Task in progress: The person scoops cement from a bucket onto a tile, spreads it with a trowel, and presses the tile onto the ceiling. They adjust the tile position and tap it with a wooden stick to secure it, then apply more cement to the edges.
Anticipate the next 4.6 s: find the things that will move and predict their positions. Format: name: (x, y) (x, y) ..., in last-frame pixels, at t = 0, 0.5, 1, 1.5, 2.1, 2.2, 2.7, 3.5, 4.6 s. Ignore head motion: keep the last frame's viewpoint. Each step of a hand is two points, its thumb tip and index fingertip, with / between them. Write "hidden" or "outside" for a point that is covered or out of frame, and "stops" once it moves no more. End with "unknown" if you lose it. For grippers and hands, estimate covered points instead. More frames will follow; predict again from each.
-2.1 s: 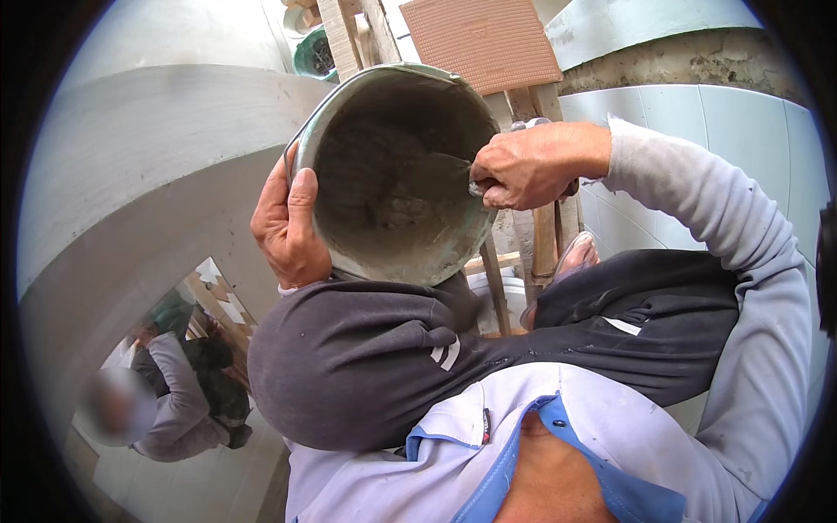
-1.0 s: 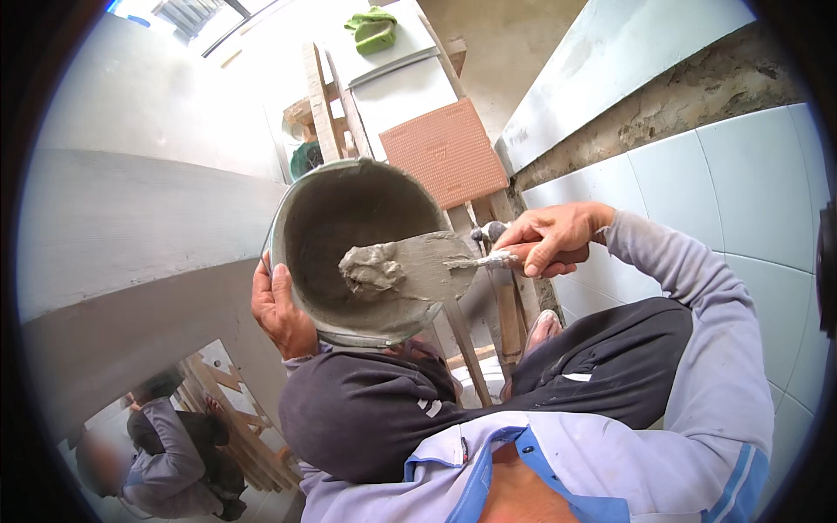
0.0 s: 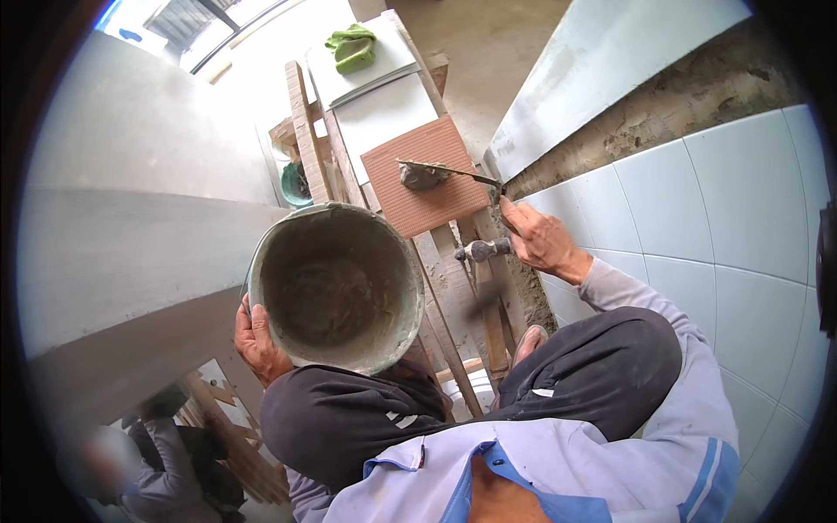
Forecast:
green cement bucket: (336, 288) (335, 287) (333, 294) (345, 295) (340, 293) (338, 291) (323, 287) (278, 131) (284, 144)
pointed metal trowel: (473, 177) (473, 176) (421, 240) (378, 261) (386, 310) (386, 317) (434, 261) (459, 171) (479, 213)
left hand: (253, 308)/(256, 291) (252, 302)/(251, 283) (269, 287)/(262, 260) (295, 287)/(283, 256) (285, 294)/(273, 259) (278, 298)/(267, 266) (254, 311)/(256, 300) (220, 191)/(233, 180) (246, 222)/(285, 204)
right hand: (518, 235)/(502, 199) (516, 235)/(502, 200) (502, 276)/(470, 248) (415, 300)/(420, 291) (429, 317)/(438, 300) (435, 323)/(441, 308) (511, 280)/(488, 274) (508, 223)/(497, 200) (516, 231)/(520, 246)

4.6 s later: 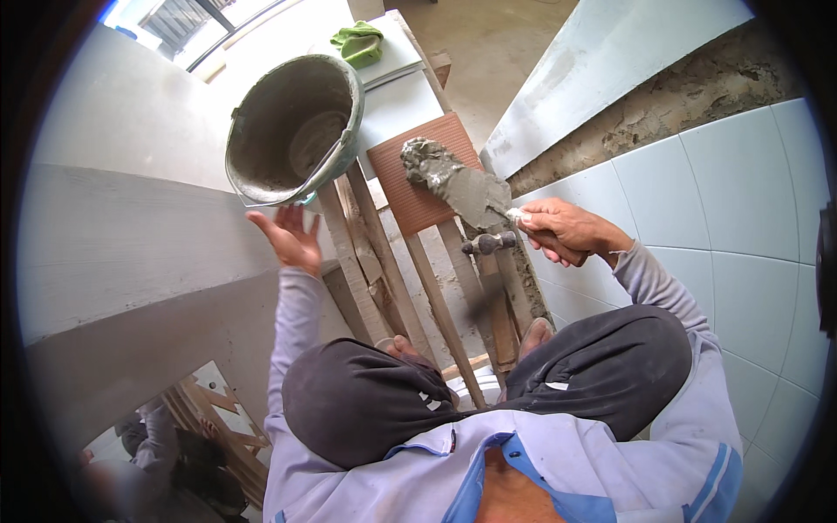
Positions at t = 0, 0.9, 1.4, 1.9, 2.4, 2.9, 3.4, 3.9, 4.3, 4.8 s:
pointed metal trowel: (487, 203) (505, 218) (509, 200) (533, 214) (591, 220) (583, 212) (602, 170) (603, 160) (625, 158) (537, 147)
square tile with terracotta back: (429, 174) (430, 182) (423, 185) (428, 214) (449, 230) (450, 224) (441, 236) (441, 240) (423, 232) (407, 197)
left hand: (247, 216)/(285, 200) (392, 188)/(397, 196) (391, 185)/(404, 185) (372, 216)/(397, 212) (361, 212)/(397, 206) (345, 182)/(392, 177) (322, 172)/(383, 158) (321, 176)/(382, 163) (327, 179)/(379, 168) (351, 208)/(389, 189)
right hand: (524, 219)/(527, 234) (552, 225)/(541, 236) (558, 211)/(558, 225) (596, 224)/(582, 229) (670, 275)/(645, 243) (667, 277)/(651, 241) (688, 259)/(675, 215) (692, 262)/(685, 208) (720, 285)/(715, 221) (609, 245)/(593, 189)

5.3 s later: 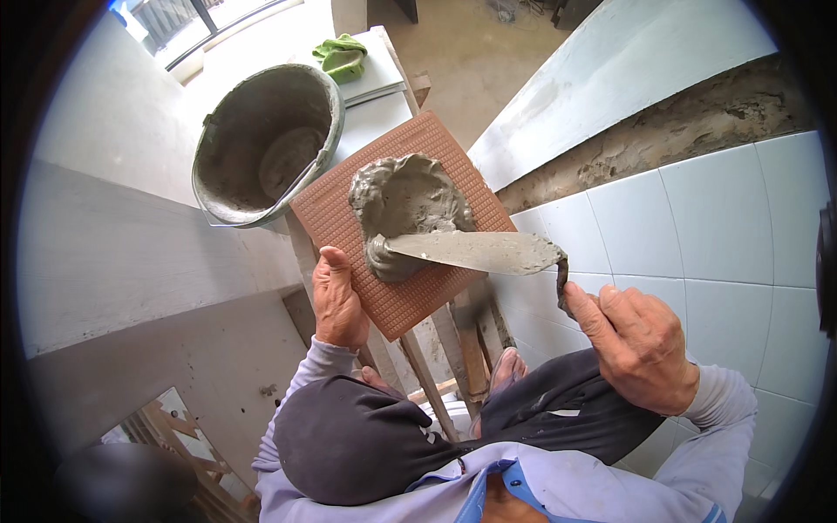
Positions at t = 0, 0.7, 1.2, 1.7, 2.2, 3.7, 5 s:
pointed metal trowel: (517, 254) (511, 248) (530, 239) (540, 224) (544, 297) (544, 300) (476, 300)
square tile with terracotta back: (404, 222) (396, 221) (395, 229) (403, 238) (411, 247) (419, 279) (423, 275)
left hand: (323, 245)/(362, 230) (317, 255)/(354, 237) (318, 258)/(359, 246) (322, 262)/(358, 248) (324, 264)/(366, 253) (344, 294)/(369, 283) (347, 272)/(373, 291)
right hand: (601, 323)/(579, 284) (601, 322)/(572, 281) (613, 310)/(586, 271) (625, 300)/(593, 261) (645, 346)/(613, 306) (639, 351)/(609, 312) (577, 322)/(548, 310)

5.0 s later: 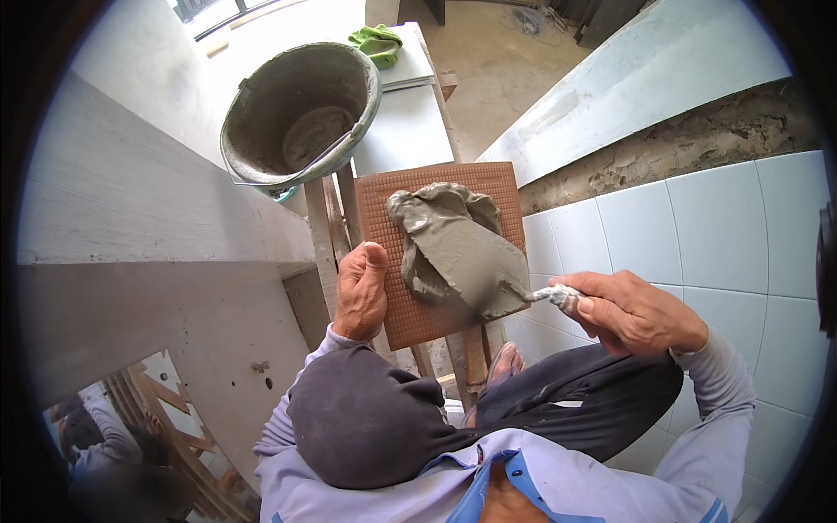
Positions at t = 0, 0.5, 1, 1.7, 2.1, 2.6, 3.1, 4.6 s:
pointed metal trowel: (494, 277) (530, 232) (560, 274) (567, 268) (561, 231) (508, 288) (567, 264) (552, 215)
square tile with terracotta back: (442, 254) (430, 242) (419, 235) (418, 234) (429, 228) (427, 208) (411, 183) (440, 143)
left hand: (370, 242)/(390, 265) (350, 243)/(370, 269) (333, 251)/(372, 250) (331, 248)/(369, 247) (342, 233)/(371, 250) (343, 197)/(386, 196) (317, 187)/(365, 175) (330, 150)/(385, 136)
right hand: (588, 304)/(560, 293) (608, 294)/(592, 254) (641, 351)/(628, 301) (647, 322)/(631, 284) (636, 280)/(613, 247) (609, 296)/(572, 279) (655, 305)/(625, 275) (614, 308)/(609, 253)

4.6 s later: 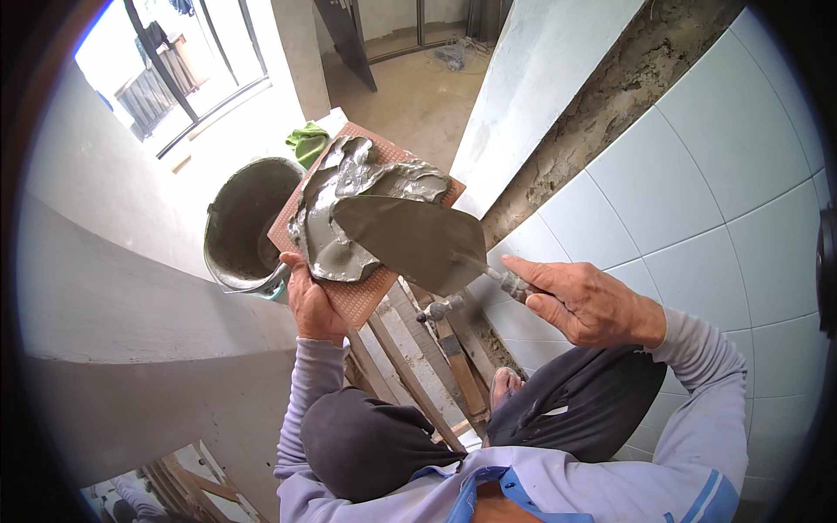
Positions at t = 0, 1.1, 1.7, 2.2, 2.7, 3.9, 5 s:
pointed metal trowel: (445, 248) (502, 238) (504, 161) (546, 122) (517, 129) (482, 207) (583, 152)
square tile with terracotta back: (366, 220) (332, 127) (338, 159) (391, 160) (394, 155) (372, 145) (415, 173)
left hand: (285, 250)/(323, 228) (234, 159)/(296, 130) (232, 183)/(290, 168) (268, 161)/(325, 159) (296, 162)/(345, 153) (265, 175)/(306, 156) (298, 161)/(359, 161)
right hand: (532, 303)/(509, 259) (569, 263)/(565, 235) (534, 244)/(542, 203) (602, 210)/(604, 153) (582, 226)/(576, 160) (535, 244)/(531, 207) (627, 199)/(625, 154)

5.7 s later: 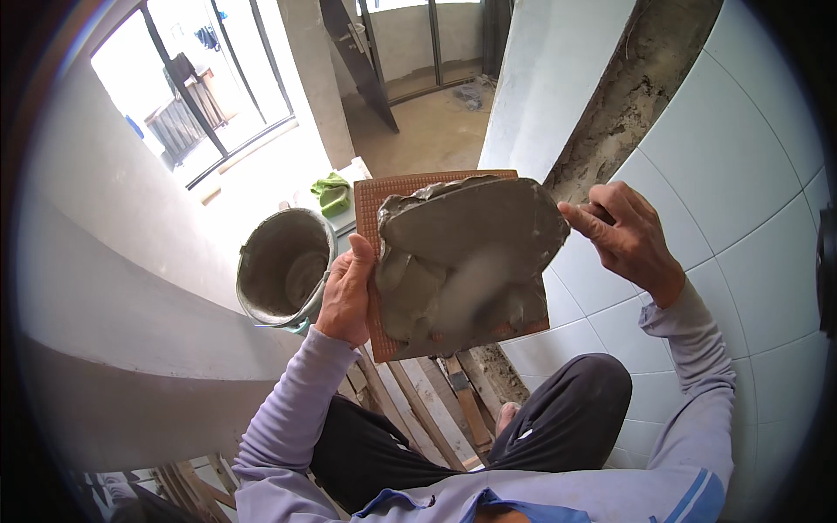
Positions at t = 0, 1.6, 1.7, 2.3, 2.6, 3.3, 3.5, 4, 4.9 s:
pointed metal trowel: (513, 225) (497, 279) (496, 280) (523, 301) (567, 277) (606, 258) (591, 232) (608, 224) (561, 240)
square tile with terracotta back: (451, 264) (445, 261) (444, 262) (436, 258) (436, 256) (434, 259) (434, 258) (430, 257) (410, 249)
left hand: (355, 232)/(404, 246) (370, 241)/(406, 260) (369, 241)/(407, 260) (358, 231)/(404, 245) (343, 230)/(391, 232) (319, 237)/(371, 228) (320, 235)/(371, 227) (315, 239)/(368, 231) (295, 245)/(356, 232)
right hand: (589, 218)/(558, 202) (577, 281)/(553, 303) (575, 283)/(552, 302) (606, 310)/(578, 300) (641, 289)/(618, 290) (681, 264)/(655, 267) (675, 246)/(645, 250) (671, 280)/(653, 265) (575, 273)/(580, 253)

